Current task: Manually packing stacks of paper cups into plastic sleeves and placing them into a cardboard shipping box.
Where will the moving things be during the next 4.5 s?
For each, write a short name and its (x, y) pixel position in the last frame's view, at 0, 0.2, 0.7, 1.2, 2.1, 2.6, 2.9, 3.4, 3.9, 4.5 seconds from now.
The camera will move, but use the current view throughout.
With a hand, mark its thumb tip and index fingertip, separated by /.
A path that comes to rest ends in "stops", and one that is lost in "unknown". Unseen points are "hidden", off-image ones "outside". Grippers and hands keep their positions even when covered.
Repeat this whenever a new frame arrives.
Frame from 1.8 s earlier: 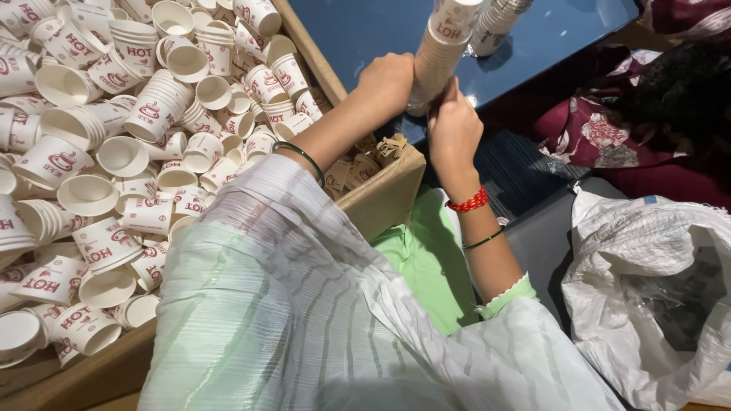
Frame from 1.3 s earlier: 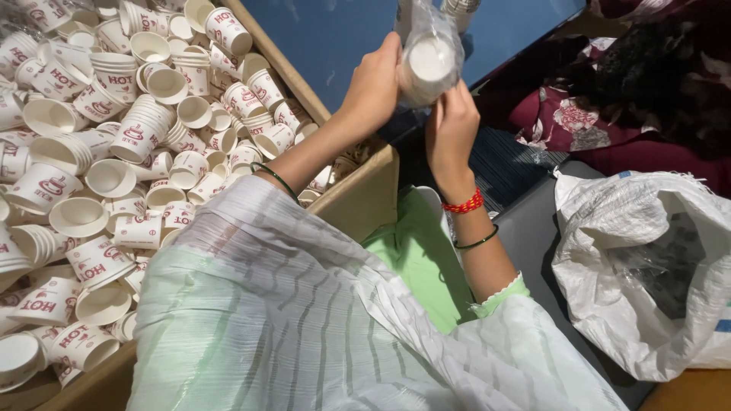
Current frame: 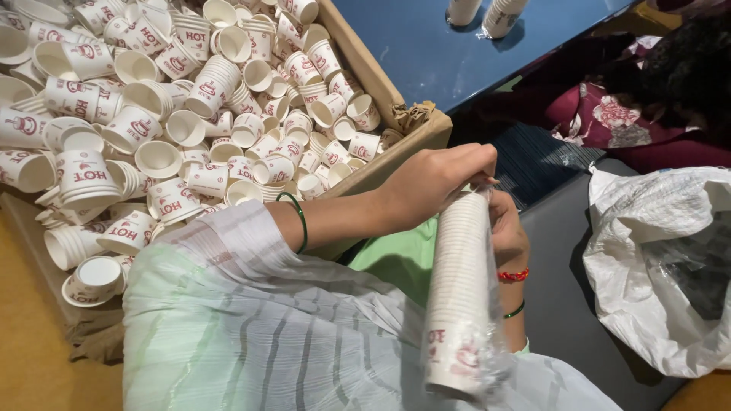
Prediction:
tall stack of paper cups: (461, 291) (490, 253) (503, 194) (495, 248) (470, 200) (465, 209) (469, 220) (532, 236) (430, 230) (452, 218)
clear printed plastic sleeve: (466, 291) (495, 252) (499, 206) (488, 246) (468, 198) (467, 203) (474, 217) (528, 235) (421, 228) (443, 216)
left hand: (480, 190)/(480, 174) (481, 146)/(471, 144) (479, 158)/(475, 141) (463, 143)/(467, 135) (488, 215)/(484, 158) (466, 154)/(477, 132) (454, 146)/(466, 147) (464, 147)/(457, 153) (480, 153)/(462, 153) (487, 226)/(480, 142)
right hand: (480, 239)/(463, 205) (476, 189)/(473, 180) (504, 205)/(498, 198) (499, 243)/(515, 239) (551, 154)/(579, 144) (491, 156)/(496, 134) (507, 142)/(497, 154) (510, 158)/(472, 160) (526, 178)/(493, 167) (532, 196)/(550, 196)

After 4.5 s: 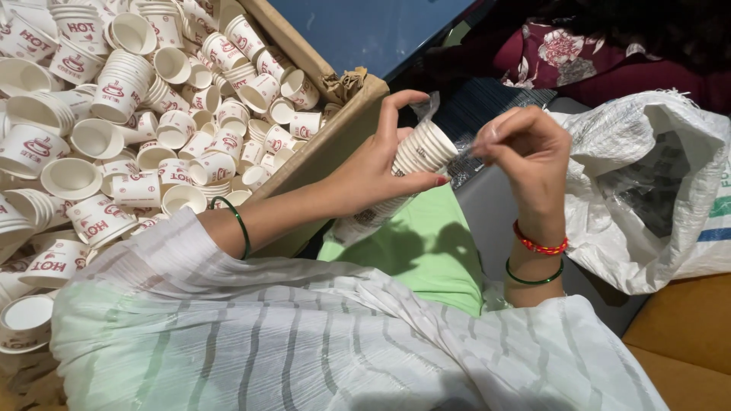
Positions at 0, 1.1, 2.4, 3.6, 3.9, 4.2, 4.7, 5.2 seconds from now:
tall stack of paper cups: (397, 180) (413, 246) (489, 220) (428, 235) (417, 226) (416, 190) (404, 214) (388, 241)
clear printed plastic sleeve: (397, 180) (413, 246) (494, 219) (428, 235) (417, 226) (416, 190) (404, 214) (388, 241)
left hand: (441, 182)/(422, 97) (428, 171)/(424, 167) (422, 134)/(422, 139) (434, 153)/(442, 148) (448, 180)/(447, 148) (451, 207)/(456, 155) (444, 198)/(442, 176) (428, 181)/(431, 182)
right hand: (481, 144)/(498, 141) (450, 166)/(431, 177) (472, 148)/(442, 157) (485, 163)/(463, 165) (483, 168)/(467, 165) (461, 194)/(453, 188) (458, 176)/(462, 172) (444, 192)/(440, 160)

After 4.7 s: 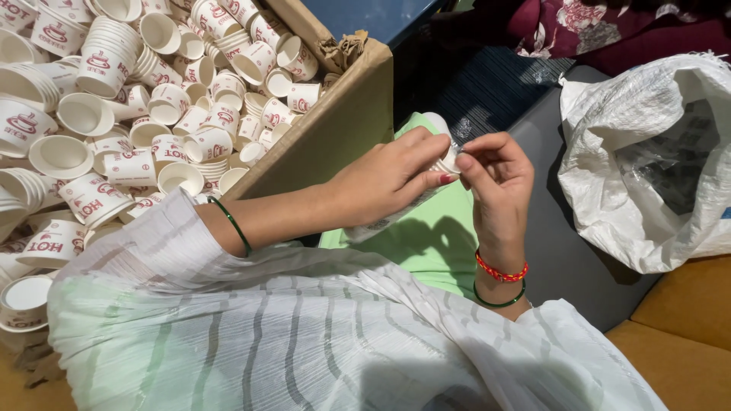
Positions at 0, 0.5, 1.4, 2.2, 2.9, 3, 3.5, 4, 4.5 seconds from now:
tall stack of paper cups: (405, 196) (388, 224) (484, 123) outside outside stops
clear printed plastic sleeve: (405, 196) (388, 224) (484, 123) outside outside stops
left hand: (448, 179)/(447, 155) (431, 160)/(435, 161) (399, 105)/(411, 125) (410, 126)/(418, 151) outside outside outside (32, 111)/(12, 105) (64, 84)/outside
right hand: (463, 155)/(468, 151) (449, 173)/(445, 138) (421, 115)/(446, 72) outside (127, 149)/(70, 134) (131, 185)/(23, 179) (117, 164)/(78, 145) (43, 11)/(48, 1) (86, 57)/(56, 11)

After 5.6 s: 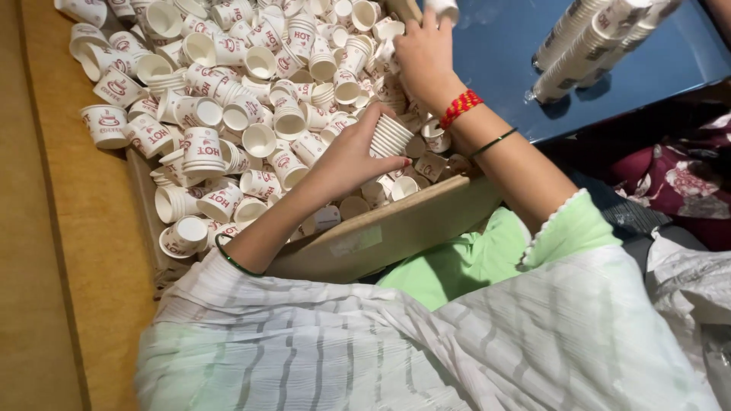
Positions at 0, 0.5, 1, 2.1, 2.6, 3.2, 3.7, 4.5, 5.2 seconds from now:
medium stack of paper cups: (386, 139) (403, 145) (403, 140) (415, 129) (412, 131) (391, 116) (429, 134) (355, 81) (370, 121)
small white paper cup: (441, 9) (487, 44) (497, 42) hidden hidden hidden hidden hidden hidden
left hand: (406, 163)/(391, 116) (417, 166)/(405, 118) (419, 165)/(410, 116) (435, 152)/(426, 104) (436, 149)/(421, 107) (416, 130)/(393, 93) (443, 151)/(434, 102) (377, 92)/(351, 51) (371, 144)/(371, 93)
right hand: (408, 63)/(405, 48) (467, 48)/(471, 28) (479, 44)/(488, 28) (511, 383)/(504, 381) outside/(453, 407) (449, 305)/(450, 307) outside/(565, 402) (405, 141)/(389, 113) (409, 122)/(408, 117)

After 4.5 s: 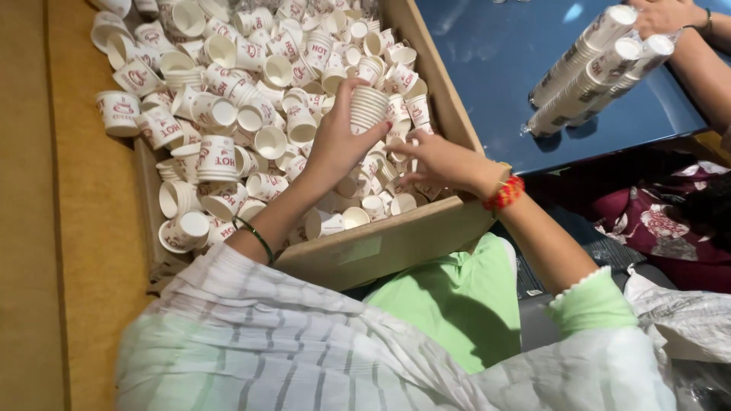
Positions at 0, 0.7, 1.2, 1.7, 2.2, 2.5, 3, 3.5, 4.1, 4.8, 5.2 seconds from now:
medium stack of paper cups: (365, 112) (375, 149) (399, 137) (380, 122) (389, 139) (391, 145) (378, 138) (381, 143) (398, 144) (392, 138) (385, 156)
small white paper cup: hidden (402, 126) (419, 117) (420, 91) hidden hidden hidden hidden hidden hidden hidden
left hand: (386, 123)/(365, 85) (373, 170)/(378, 124) (398, 154)/(436, 127) (392, 147)/(382, 85) (397, 165)/(416, 104) (399, 174)/(399, 111) (395, 159)/(386, 115) (396, 162)/(388, 124) (412, 166)/(404, 110) (407, 149)/(391, 120) (391, 177)/(384, 134)
right hand: (405, 171)/(392, 144) (410, 154)/(409, 149) (417, 134)/(436, 127) (430, 103)/(424, 110) (410, 131)/(414, 148) (432, 103)/(420, 90) (434, 98)/(435, 79) (414, 169)/(409, 158) (419, 119)/(418, 101) (420, 201)/(410, 182) (426, 138)/(417, 118)

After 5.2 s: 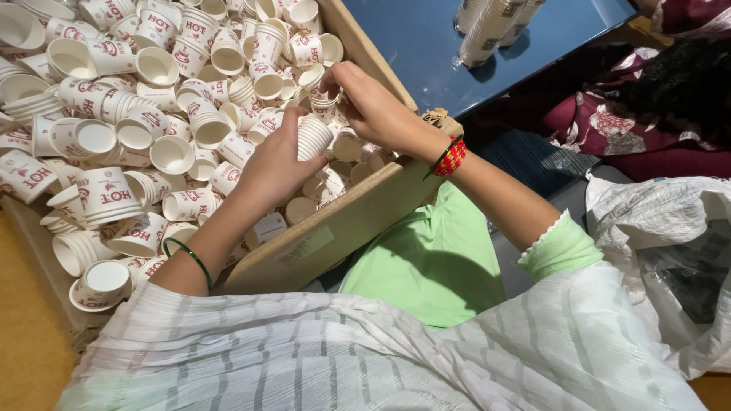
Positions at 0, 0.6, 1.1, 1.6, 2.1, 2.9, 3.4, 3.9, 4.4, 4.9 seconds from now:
medium stack of paper cups: (311, 139) (321, 174) (321, 142) (285, 113) (243, 84) (159, 35) (208, 64) (235, 64) (242, 57) (262, 73)
short stack of paper cups: hidden hidden hidden hidden hidden (240, 9) (248, 22) hidden hidden hidden
left hand: (323, 161)/(302, 115) (325, 196)/(317, 157) (340, 157)/(322, 115) (298, 128)/(277, 86) (266, 88)/(225, 48) (190, 55)/outside (239, 98)/outside (250, 104)/(225, 13) (246, 104)/(231, 11) (264, 114)/(268, 24)
right hand: (347, 108)/(330, 88) (372, 174)/(352, 163) (322, 105)/(301, 87) (320, 110)/(310, 86) (273, 202)/(269, 184) (254, 11)/outside (256, 20)/(252, 7) (254, 35)/(233, 24) (252, 2)/(245, 10) outside/(227, 0)

